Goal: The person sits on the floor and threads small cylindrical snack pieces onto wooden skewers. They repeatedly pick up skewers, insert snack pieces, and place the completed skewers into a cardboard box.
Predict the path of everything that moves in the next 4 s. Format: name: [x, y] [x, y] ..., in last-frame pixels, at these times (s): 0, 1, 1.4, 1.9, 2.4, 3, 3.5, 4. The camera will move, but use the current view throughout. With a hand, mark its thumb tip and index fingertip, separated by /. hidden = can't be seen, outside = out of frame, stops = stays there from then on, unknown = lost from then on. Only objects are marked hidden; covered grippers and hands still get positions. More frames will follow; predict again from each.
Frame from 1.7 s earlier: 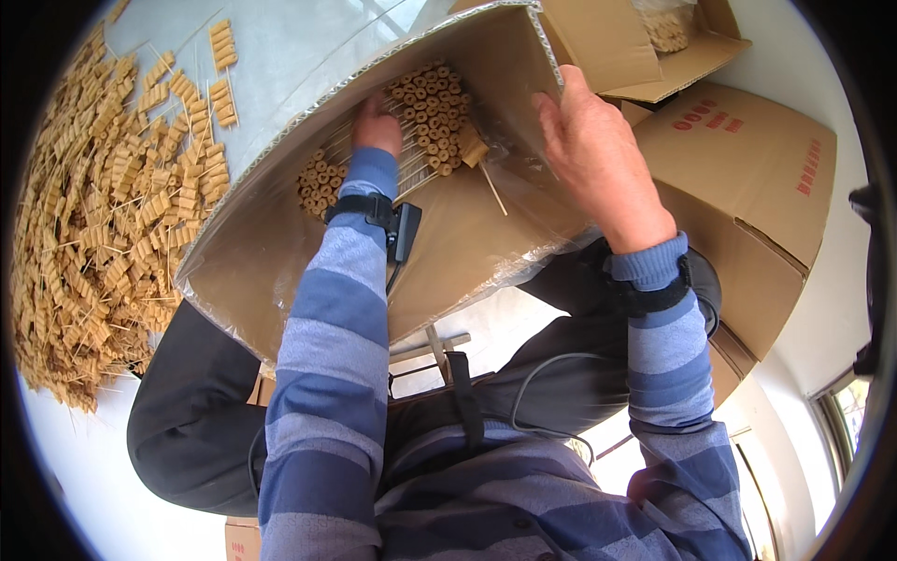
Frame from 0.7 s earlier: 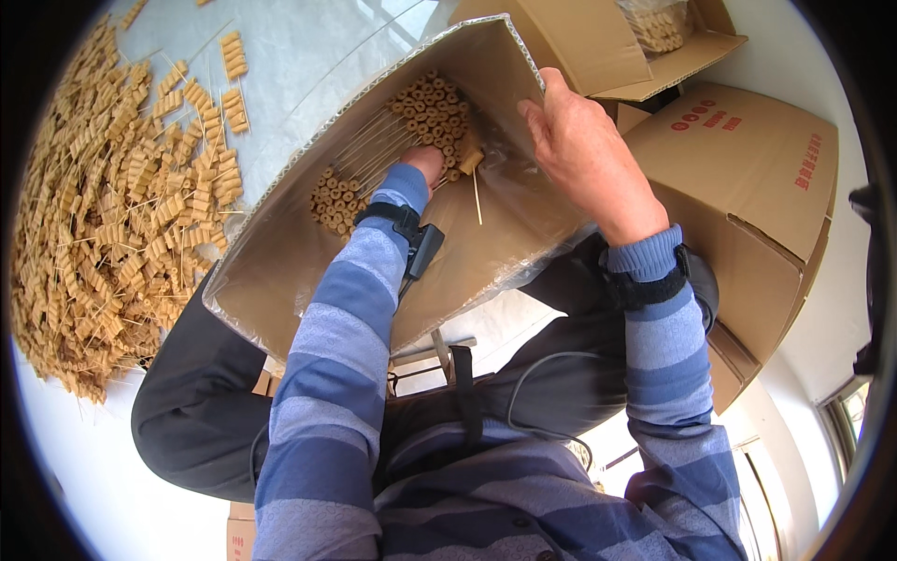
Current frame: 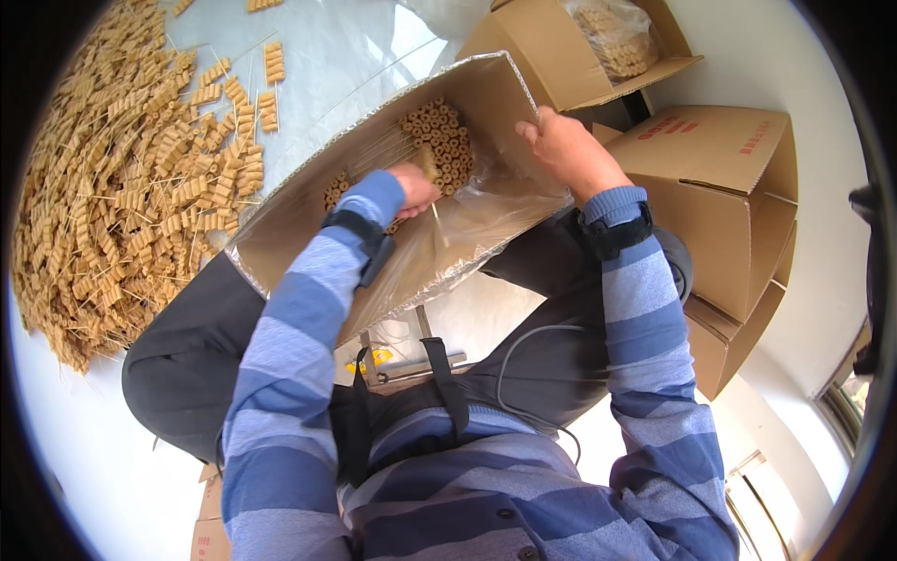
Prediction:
plastic-lined open cardboard box: [413, 194] [342, 236] [371, 232] [351, 179] [346, 146] [338, 157] [337, 170] [336, 169]
wooden skewer of snack rolls: [426, 168] [375, 190] [299, 276] [425, 206] [428, 191] [395, 220] [378, 255] [374, 259]
left hand: [438, 193]/[423, 205] [424, 211]/[419, 200] [321, 267]/[320, 257] [389, 223]/[369, 208] [387, 224]/[363, 200] [353, 258]/[340, 244] [316, 272]/[314, 266] [312, 275]/[318, 262]
right hand: [524, 124]/[540, 127] [458, 247]/[448, 211] [505, 240]/[508, 235] [454, 212]/[449, 202] [445, 160]/[437, 156] [466, 162]/[461, 164] [507, 116]/[497, 131] [478, 116]/[494, 122]

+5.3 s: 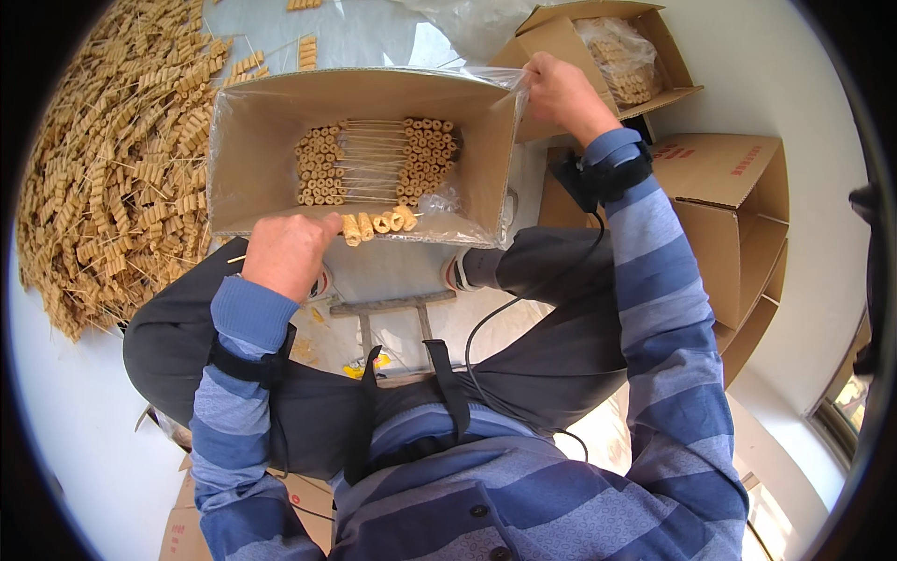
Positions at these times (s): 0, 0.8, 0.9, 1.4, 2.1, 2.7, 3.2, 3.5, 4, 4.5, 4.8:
plastic-lined open cardboard box: [364, 157] [360, 157] [360, 159] [367, 164] [368, 175] [358, 181] [360, 195] [362, 192] [357, 206] [374, 186] [362, 177]
wooden skewer of snack rolls: [374, 224] [376, 225] [375, 227] [378, 237] [374, 242] [356, 256] [349, 279] [352, 277] [358, 266] [358, 228] [325, 193]
left hand: [311, 240]/[321, 230] [314, 243]/[325, 234] [314, 243]/[325, 235] [315, 249]/[326, 242] [313, 254]/[322, 246] [301, 267]/[307, 262] [301, 292]/[307, 286] [304, 292]/[313, 285] [306, 281]/[312, 276] [307, 260]/[303, 244] [288, 241]/[281, 237]
right hand: [528, 73]/[533, 75] [501, 57]/[499, 66] [496, 71]/[499, 81] [480, 66]/[490, 64] [515, 88]/[513, 105] [476, 107]/[465, 117] [463, 114]/[466, 139] [470, 146]/[476, 153] [475, 146]/[484, 152] [535, 101]/[545, 99] [456, 223]/[455, 218]

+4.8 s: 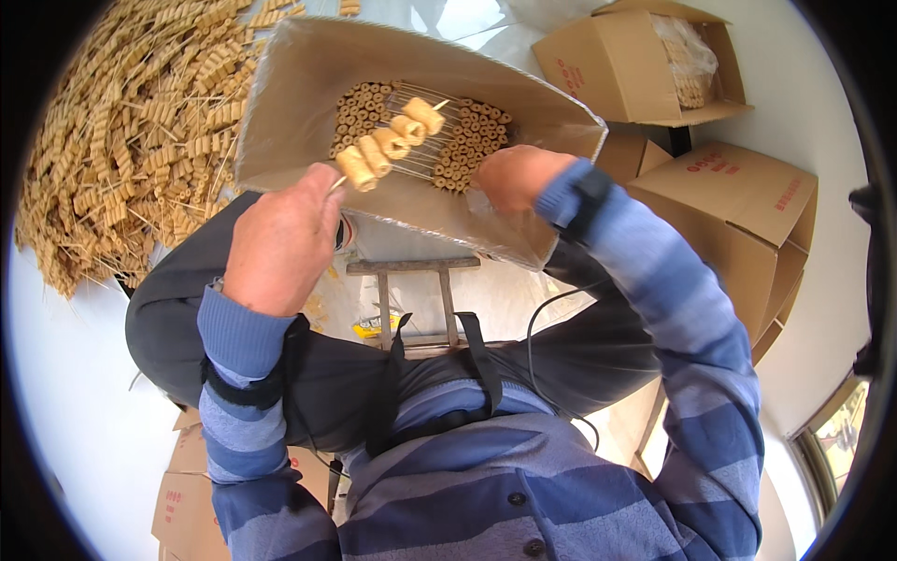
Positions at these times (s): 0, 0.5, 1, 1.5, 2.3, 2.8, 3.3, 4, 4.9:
plastic-lined open cardboard box: [413, 137] [413, 137] [413, 137] [438, 120] [435, 123] [434, 119] [438, 123] [441, 89] [442, 93]
wooden skewer of snack rolls: [385, 146] [352, 171] [433, 167] [427, 172] [431, 175] [433, 178] [428, 174] [424, 118] [429, 148]
left hand: [335, 196]/[326, 191] [310, 219]/[300, 217] [381, 213]/[375, 187] [376, 196]/[369, 187] [374, 197]/[367, 191] [375, 198]/[369, 191] [372, 198]/[365, 189] [377, 150]/[364, 140] [383, 180]/[371, 162]
right hand: [507, 194]/[503, 189] [517, 175]/[520, 171] [565, 202]/[590, 205] [567, 217]/[570, 238] [591, 155]/[594, 172] [610, 124]/[612, 142] [560, 214]/[577, 242] [507, 216]/[513, 199] [518, 181]/[511, 182]

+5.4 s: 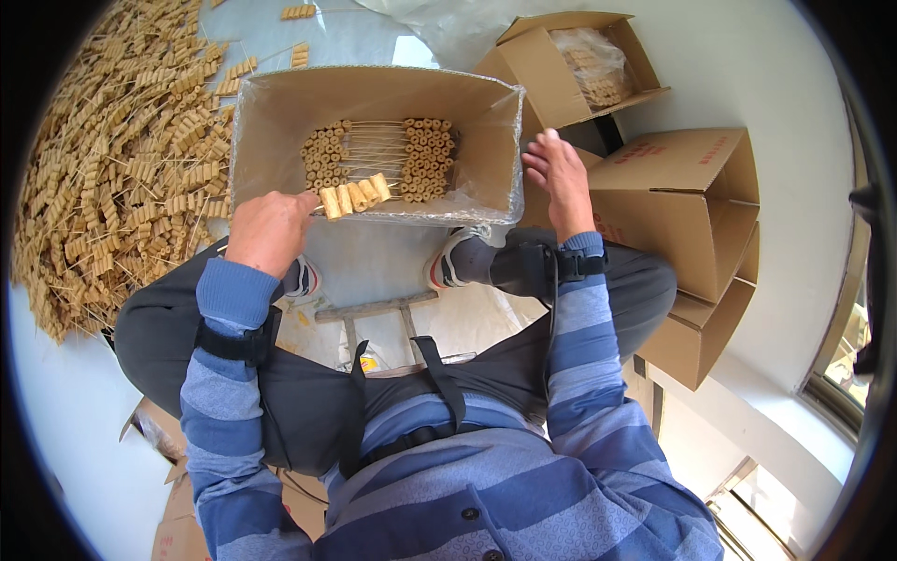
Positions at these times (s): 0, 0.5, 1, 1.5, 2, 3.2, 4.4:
plastic-lined open cardboard box: [376, 147] [377, 154] [374, 154] [369, 161] [369, 162] [353, 136] [353, 136]
wooden skewer of snack rolls: [350, 198] [352, 206] [351, 210] [342, 213] [341, 215] [219, 136] [359, 94]
left hand: [307, 219]/[301, 215] [296, 224]/[301, 220] [295, 229]/[301, 224] [284, 232]/[289, 230] [294, 234]/[292, 230] [217, 177]/[225, 195] [329, 219]/[348, 168]
right hand: [544, 140]/[534, 144] [525, 105]/[533, 113] [523, 106]/[532, 108] [524, 106]/[525, 105] [526, 93]/[531, 97] [298, 130]/[301, 130] [403, 216]/[386, 230]

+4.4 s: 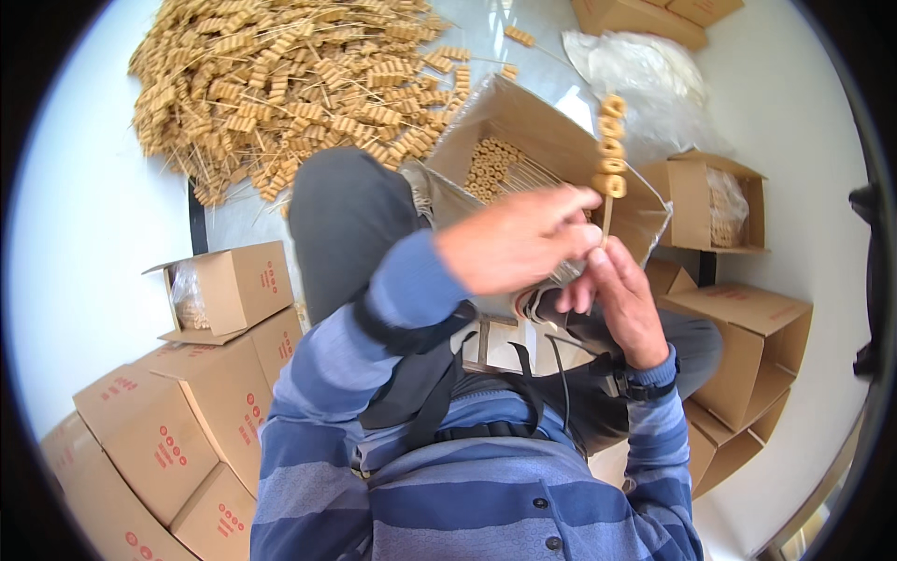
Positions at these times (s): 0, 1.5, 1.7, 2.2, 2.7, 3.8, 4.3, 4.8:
wooden skewer of snack rolls: [611, 154] [553, 125] [537, 130] [504, 145] [477, 146] [340, 120] [315, 216] [450, 87]
bunch of snack roll skewers: hidden hidden hidden hidden [295, 212] [242, 167] [268, 193] [415, 86]
left hand: [582, 221]/[589, 197] [369, 161]/[364, 158] [372, 176]/[373, 177] [282, 211]/[276, 200] [280, 209]/[272, 202] [286, 232]/[323, 262] [381, 318]/[397, 367] [332, 253]/[330, 250]
right hand: [597, 249]/[575, 252] [545, 210]/[526, 222] [533, 211]/[517, 223] [506, 216]/[495, 233] [480, 206]/[474, 225] [368, 217]/[357, 225] [332, 290]/[330, 284] [471, 165]/[437, 185]

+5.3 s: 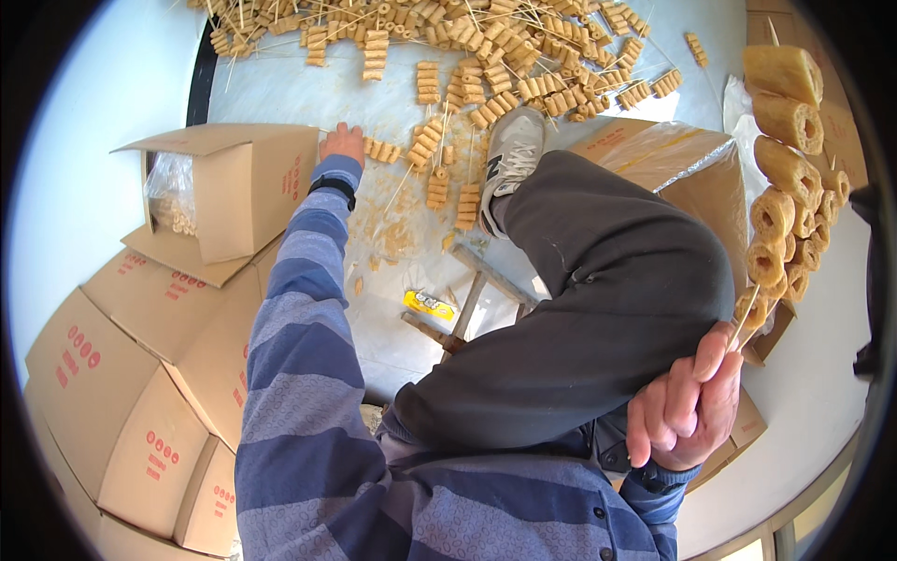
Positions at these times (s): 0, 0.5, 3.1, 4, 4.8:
bunch of snack roll skewers: [782, 182] [778, 180] [710, 450] [683, 457] [681, 440]
wooden skewer of snack rolls: [378, 150] [388, 181] hidden hidden hidden
left hand: [349, 147]/[355, 133] [362, 193]/[360, 189] [664, 485]/[703, 424] [657, 507]/[729, 437] [643, 462]/[682, 421]
right hand: [744, 350]/[703, 366] [740, 351]/[698, 363] [658, 480]/[639, 478] [630, 474]/[608, 471] [640, 469]/[615, 460]

